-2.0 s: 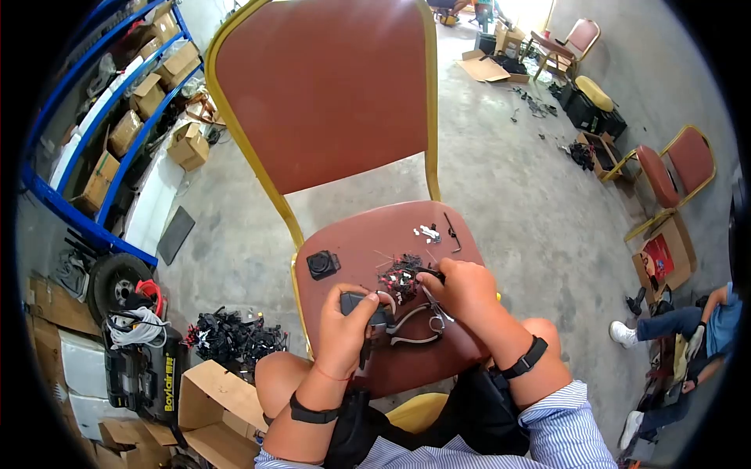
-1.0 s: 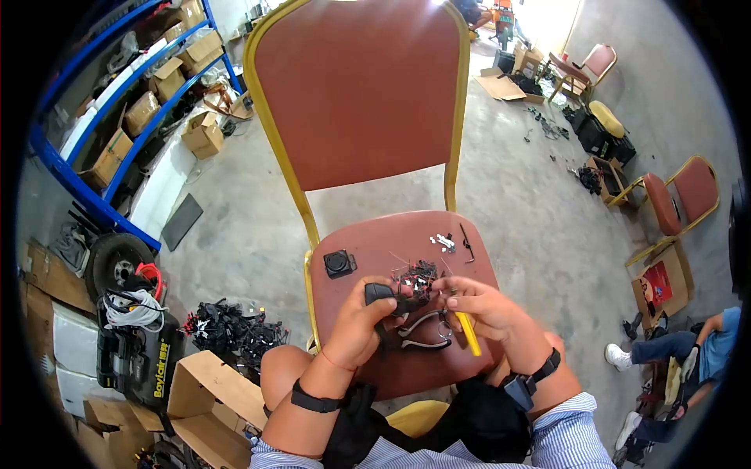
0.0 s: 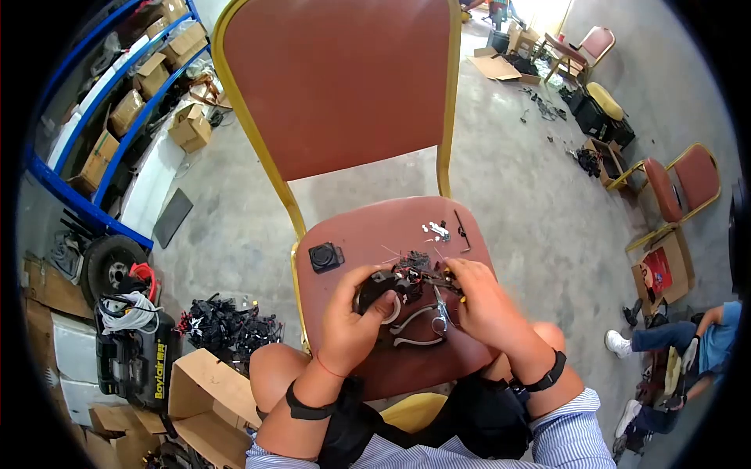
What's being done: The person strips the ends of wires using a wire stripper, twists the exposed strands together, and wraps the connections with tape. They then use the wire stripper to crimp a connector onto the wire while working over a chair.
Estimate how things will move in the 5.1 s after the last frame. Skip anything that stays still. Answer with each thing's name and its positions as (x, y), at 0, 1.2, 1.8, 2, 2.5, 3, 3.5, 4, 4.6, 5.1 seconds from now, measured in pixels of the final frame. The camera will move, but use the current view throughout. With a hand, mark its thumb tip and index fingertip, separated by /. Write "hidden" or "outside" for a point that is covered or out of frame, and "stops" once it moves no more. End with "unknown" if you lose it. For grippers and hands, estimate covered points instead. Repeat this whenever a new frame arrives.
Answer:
yellow-handled wire stripper: (449, 281) (446, 283) (448, 288) (448, 289) (446, 295) (443, 294) (442, 296) (436, 294) (477, 258) (442, 285)
black handlebar switch with wires: (378, 288) (414, 309) (415, 314) (415, 314) (410, 314) (412, 313) (411, 314) (402, 315) (374, 335) (367, 327)
left hand: (394, 296)/(382, 269) (410, 320)/(417, 299) (413, 324)/(421, 301) (415, 322)/(422, 301) (416, 315)/(421, 294) (415, 316)/(421, 294) (416, 322)/(419, 298) (411, 320)/(410, 298) (390, 341)/(380, 323) (379, 328)/(369, 308)
right hand: (467, 294)/(448, 261) (461, 303)/(453, 261) (466, 308)/(455, 271) (466, 309)/(453, 274) (451, 313)/(439, 282) (452, 309)/(441, 284) (433, 307)/(438, 288) (426, 299)/(432, 293) (463, 262)/(472, 263) (451, 294)/(448, 284)

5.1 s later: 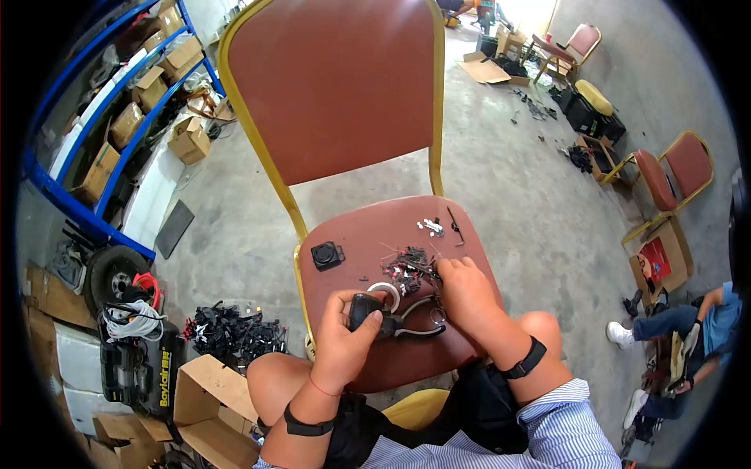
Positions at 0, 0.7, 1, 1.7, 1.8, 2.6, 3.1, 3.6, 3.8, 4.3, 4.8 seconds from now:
yellow-handled wire stripper: (438, 276) (445, 265) (437, 274) (436, 287) (434, 288) (432, 294) (432, 302) (432, 293) stops
black handlebar switch with wires: (368, 313) (380, 291) (381, 289) (383, 290) (383, 291) (392, 298) (394, 299) (400, 299) (404, 304) (410, 310) (412, 316)
left hand: (379, 313)/(369, 295) (390, 293)/(382, 278) (388, 290)/(382, 276) (396, 295)/(385, 273) (396, 295)/(384, 274) (401, 307)/(390, 293) (390, 317)/(402, 304) (399, 315)/(410, 299) (407, 316)/(422, 304) (410, 322)/(428, 312) (413, 327)/(428, 318)
right hand: (447, 284)/(444, 275) (448, 275)/(439, 254) (448, 280)/(432, 262) (446, 295)/(431, 275) (446, 294)/(433, 276) (443, 309)/(433, 281) (424, 314)/(416, 297) (439, 302)/(426, 277) (440, 305)/(429, 272) (436, 305)/(433, 266) (441, 303)/(439, 266)

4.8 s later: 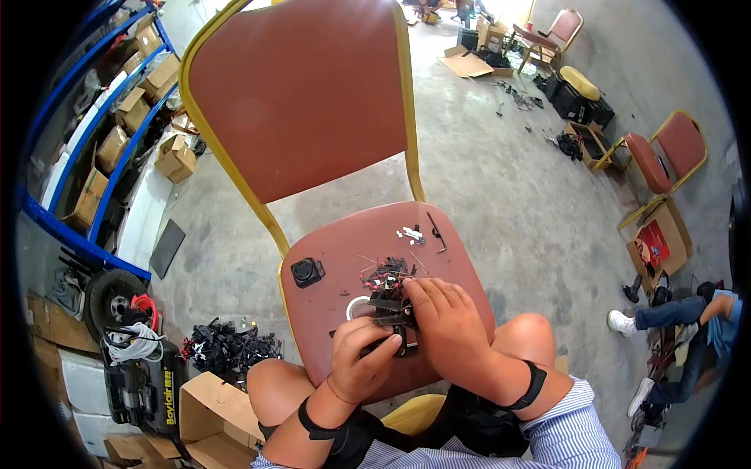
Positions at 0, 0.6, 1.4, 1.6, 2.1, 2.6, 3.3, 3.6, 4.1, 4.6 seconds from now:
yellow-handled wire stripper: (406, 313) (407, 314) (408, 312) (409, 312) (412, 316) (413, 317) (413, 314) (407, 312) (410, 285) (411, 286)
black handlebar switch with wires: (385, 335) (386, 336) (387, 334) (388, 333) (394, 336) (395, 337) (396, 332) (391, 326) (369, 317) (378, 317)
left hand: (389, 345)/(399, 338) (385, 347)/(398, 337) (388, 341)/(394, 334) (390, 340)/(392, 334) (394, 341)/(394, 338) (390, 343)/(395, 338) (387, 344)/(395, 331) (386, 340)/(393, 323) (372, 343)/(383, 336) (379, 339)/(391, 334)
right hand: (416, 320)/(411, 282) (410, 322)/(407, 285) (417, 320)/(409, 283) (416, 321)/(409, 285) (420, 324)/(413, 295) (416, 323)/(418, 304) (415, 322)/(413, 300) (400, 321)/(409, 307) (409, 292)/(411, 289) (421, 297)/(418, 290)

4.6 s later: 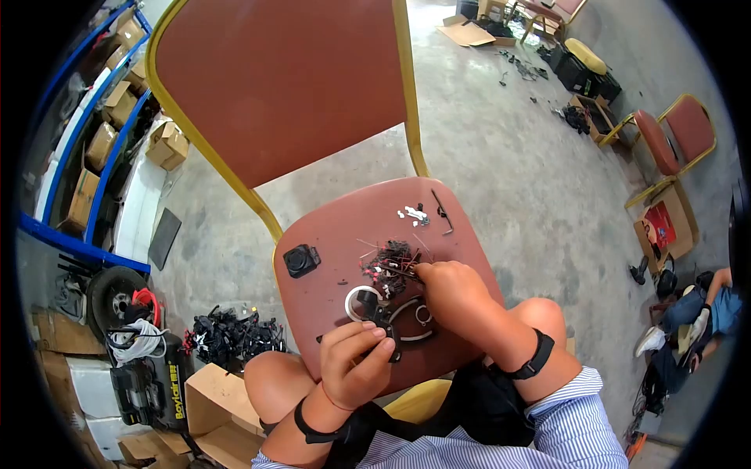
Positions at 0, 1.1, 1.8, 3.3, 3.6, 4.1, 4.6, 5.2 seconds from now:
yellow-handled wire stripper: (415, 274) (427, 270) (411, 293) (409, 299) (407, 300) (400, 320) (393, 359) (405, 401)
black handlebar switch with wires: (378, 320) (378, 312) (360, 309) (349, 305) (343, 304) (332, 320) (322, 360) (344, 415)
left hand: (381, 343)/(393, 341) (375, 330)/(378, 322) (365, 318)/(347, 286) (357, 309)/(342, 283) (349, 307)/(339, 281) (340, 323)/(334, 298) (320, 356)/(318, 335) (318, 409)/(337, 383)
right hand: (426, 287)/(423, 279) (441, 285)/(421, 253) (432, 296)/(416, 268) (430, 300)/(421, 282) (422, 305)/(416, 291) (413, 330)/(406, 316) (382, 374)/(378, 357) (393, 419)/(391, 416)

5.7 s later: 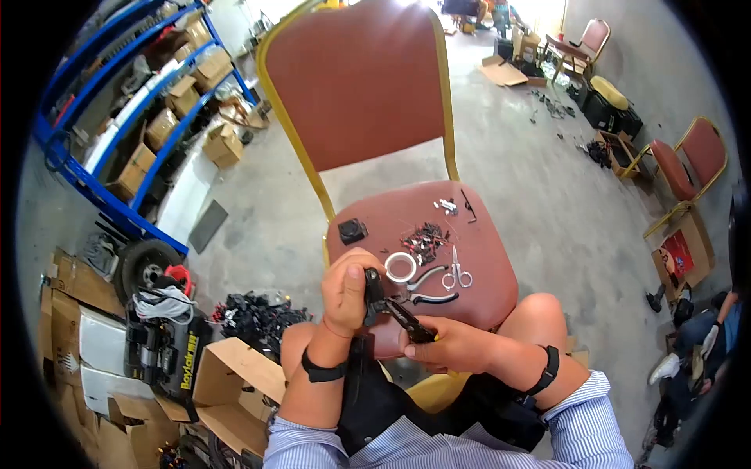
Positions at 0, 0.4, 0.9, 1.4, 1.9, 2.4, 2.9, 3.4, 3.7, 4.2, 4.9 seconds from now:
yellow-handled wire stripper: (420, 333) (418, 317) (412, 302) (431, 278) (431, 275) (424, 276) (421, 278) (417, 278) (419, 271) (426, 278) (420, 270)
black handlebar switch with wires: (373, 292) (371, 270) (369, 255) (390, 255) (395, 254) (393, 257) (386, 260) (383, 270) (387, 269) (386, 262) (386, 257)
left hand: (356, 264)/(380, 271) (356, 243)/(381, 258) (353, 227)/(377, 247) (377, 234)/(388, 241) (389, 235)/(393, 238) (389, 236)/(389, 239) (391, 242)/(391, 250) (384, 244)/(388, 258) (381, 236)/(400, 261) (381, 239)/(387, 246) (394, 250)/(386, 242)
right hand: (406, 352)/(401, 351) (404, 337)/(405, 339) (403, 318)/(389, 317) (445, 291)/(426, 259) (445, 287)/(435, 256) (438, 288)/(427, 262) (432, 286)/(424, 270) (430, 285)/(424, 273) (432, 277)/(426, 260) (421, 286)/(411, 265) (434, 283)/(418, 249)

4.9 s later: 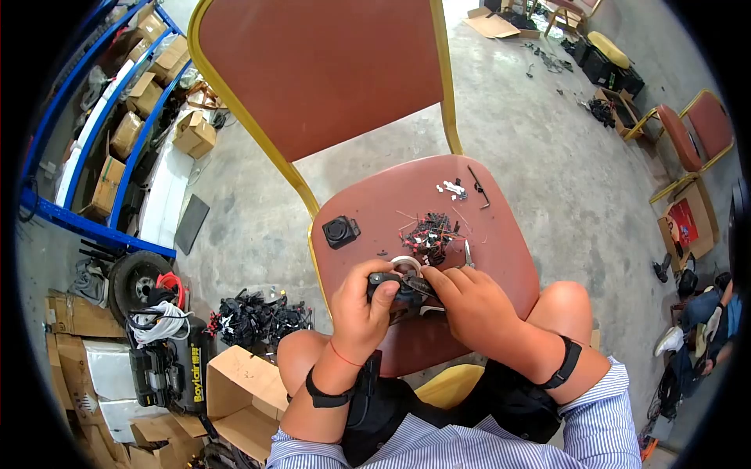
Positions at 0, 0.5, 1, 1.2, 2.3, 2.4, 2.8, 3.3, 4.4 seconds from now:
yellow-handled wire stripper: (431, 291) (438, 296) (432, 294) (432, 298) (421, 306) (424, 303) (421, 300) (411, 299) (438, 296)
black handlebar switch with wires: (388, 287) (394, 288) (383, 287) (381, 293) (375, 308) (379, 307) (367, 308) (344, 312) (372, 294)
left hand: (398, 280)/(385, 265) (401, 279)/(388, 273) (390, 277)/(375, 273) (390, 284)/(375, 277) (398, 318)/(370, 300) (396, 318)/(370, 301) (383, 314)/(356, 298) (349, 307)/(336, 297) (395, 297)/(376, 279)
right hand: (449, 304)/(427, 267) (440, 306)/(428, 283) (419, 305)/(412, 287) (417, 307)/(412, 294) (410, 315)/(404, 300) (412, 316)/(406, 300) (403, 312)/(399, 295) (399, 306)/(391, 292) (420, 312)/(413, 296)

